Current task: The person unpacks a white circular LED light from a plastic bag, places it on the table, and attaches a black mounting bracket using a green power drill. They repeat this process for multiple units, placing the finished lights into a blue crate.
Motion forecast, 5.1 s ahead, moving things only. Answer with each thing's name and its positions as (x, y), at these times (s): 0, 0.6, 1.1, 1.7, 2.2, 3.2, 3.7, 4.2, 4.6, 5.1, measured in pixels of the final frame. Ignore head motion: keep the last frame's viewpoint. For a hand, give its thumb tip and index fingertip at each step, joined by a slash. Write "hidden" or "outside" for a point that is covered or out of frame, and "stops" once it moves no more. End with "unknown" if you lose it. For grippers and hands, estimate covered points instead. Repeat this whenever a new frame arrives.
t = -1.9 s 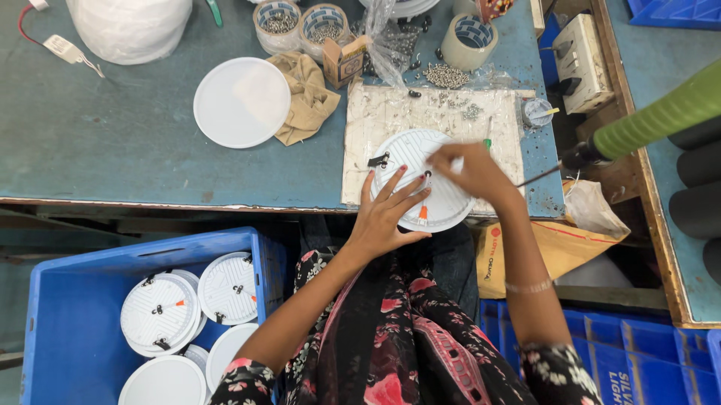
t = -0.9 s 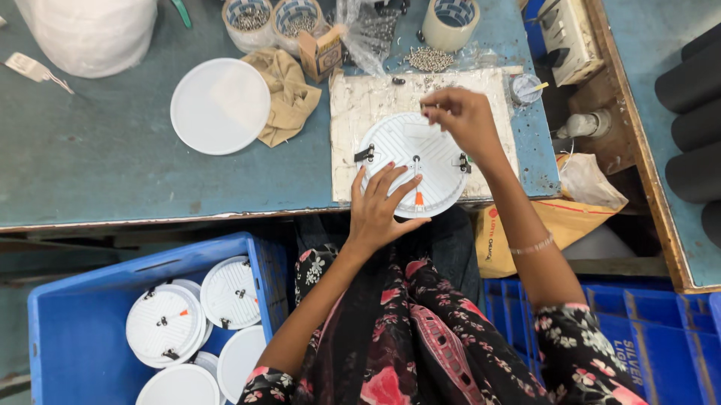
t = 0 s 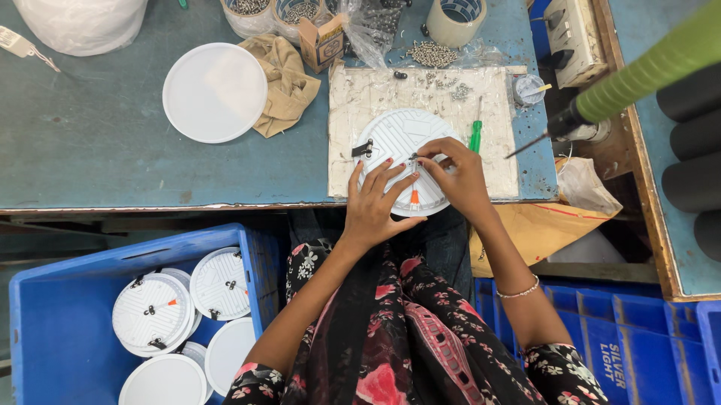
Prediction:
green power drill: (653, 70) (653, 70) (653, 70) (653, 70) (653, 70) (685, 0) (650, 29) (607, 37) (602, 46) (591, 46)
left hand: (422, 218)/(415, 175) (422, 218)/(413, 174) (401, 179)/(404, 160) (412, 161)/(414, 153) stops
right hand: (422, 162)/(423, 153) (425, 168)/(420, 162) (423, 168)/(418, 163) (429, 175)/(422, 159) (467, 159)/(470, 138) (645, 54)/(611, 12) (684, 53)/(569, 49) (628, 62)/(536, 64) (627, 70)/(535, 70) (615, 68)/(528, 66)

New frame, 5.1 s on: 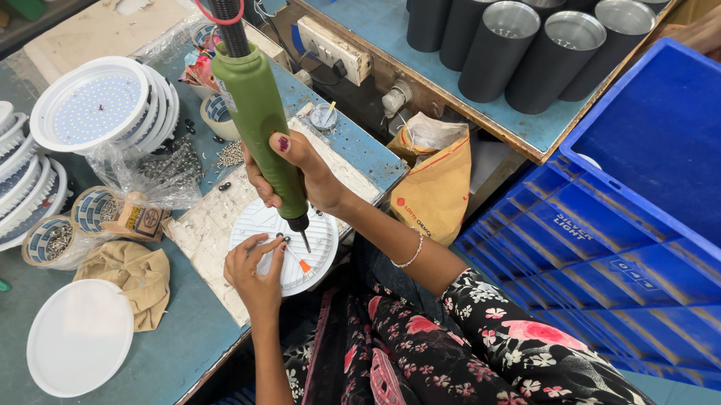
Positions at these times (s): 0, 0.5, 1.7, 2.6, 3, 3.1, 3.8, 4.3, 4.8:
green power drill: (264, 129) (270, 125) (264, 135) (238, 153) (244, 143) (243, 144) (237, 152) (238, 161) (225, 165)
small black bracket: (283, 237) (279, 240) (275, 249) stops
left hand: (285, 247)/(280, 240) (282, 250)/(277, 243) (277, 255)/(273, 249) (277, 255)/(273, 249) (278, 258)/(273, 251) (278, 258)/(273, 251) (245, 256)/(233, 239) (241, 261)/(234, 236) (238, 260)/(233, 240)
right hand: (282, 136)/(250, 162) (286, 137)/(253, 162) (266, 135)/(233, 155) (231, 188)/(213, 184) (246, 159)/(220, 175) (246, 160)/(220, 176) (242, 175)/(216, 192) (242, 172)/(208, 187) (230, 183)/(205, 200)

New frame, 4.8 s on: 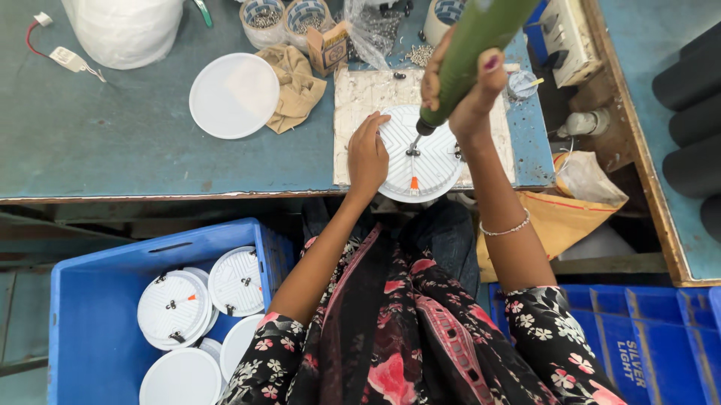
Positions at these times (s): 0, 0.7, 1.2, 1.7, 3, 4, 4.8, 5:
white round LED light: (415, 153) (415, 155) (415, 155) (415, 154) (417, 153) (423, 150) (430, 150) (432, 153)
green power drill: (473, 47) (504, 47) (508, 47) (503, 41) (499, 38) (525, 14) outside outside
left hand: (377, 137)/(387, 119) (376, 136)/(386, 120) (377, 136)/(387, 122) (377, 138)/(388, 122) (378, 134)/(389, 121) (386, 139)/(391, 122) (427, 194)/(433, 174) (423, 180)/(429, 171)
right hand: (497, 59)/(439, 62) (542, 47)/(474, 55) (554, 57)/(479, 55) (520, 73)/(464, 64) (536, 54)/(468, 55) (530, 40)/(471, 42) (515, 106)/(523, 102) (485, 123)/(479, 126)

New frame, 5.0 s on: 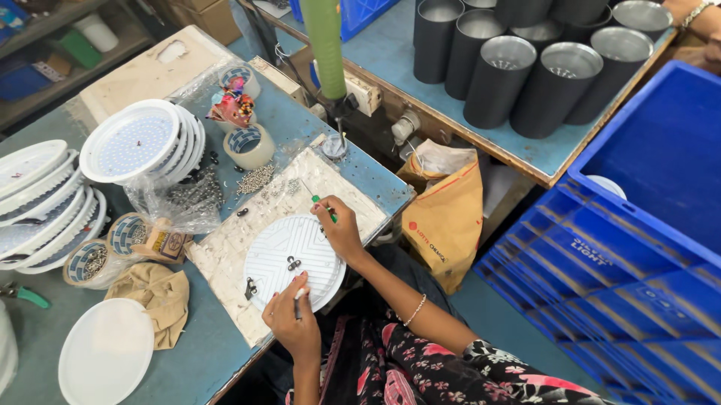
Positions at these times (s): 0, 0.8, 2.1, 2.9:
white round LED light: (294, 264) (127, 399) outside outside
small black bracket: (294, 264) (96, 399) hidden hidden
left hand: (305, 290)/(303, 280) outside outside outside
right hand: (317, 208)/(315, 212) (322, 222)/(321, 229) (318, 208)/(315, 212) (320, 217)/(317, 222)

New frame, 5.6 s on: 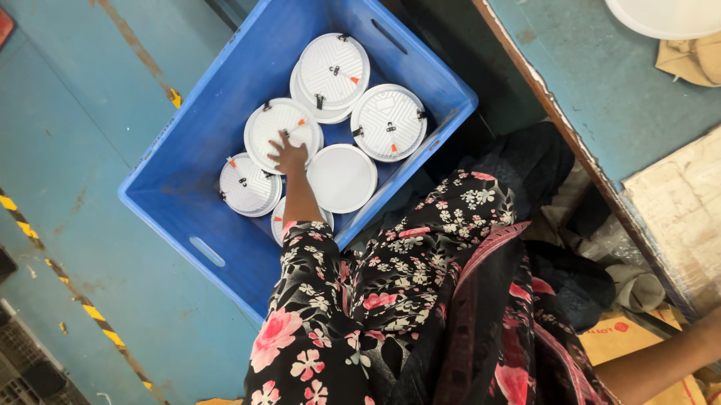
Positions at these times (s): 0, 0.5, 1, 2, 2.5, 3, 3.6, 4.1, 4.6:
white round LED light: (282, 135) (281, 138) (288, 157) stops
white round LED light: hidden hidden hidden outside outside outside (700, 244) (687, 228) outside
left hand: (307, 140)/(276, 124) (295, 137)/(270, 124) (293, 134)/(272, 120) outside outside outside (622, 201)/(606, 216) (718, 167)/(706, 150) (626, 249)/outside

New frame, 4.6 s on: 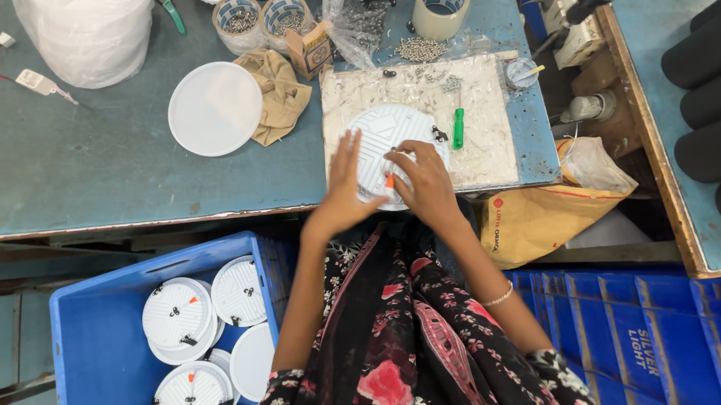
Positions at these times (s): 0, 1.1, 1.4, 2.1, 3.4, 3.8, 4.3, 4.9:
left hand: (388, 202)/(357, 132) (398, 175)/(395, 144) (397, 178)/(393, 147) (399, 161)/(393, 151) (406, 165)/(390, 143) (393, 157)/(391, 149) (391, 158)/(390, 153) (394, 156)/(395, 149)
right hand: (394, 177)/(390, 157) (403, 160)/(402, 148) (406, 167)/(399, 155) (423, 54)/(420, 48) (406, 150)/(403, 142) (410, 151)/(402, 146) (406, 155)/(400, 148) (426, 152)/(419, 143)

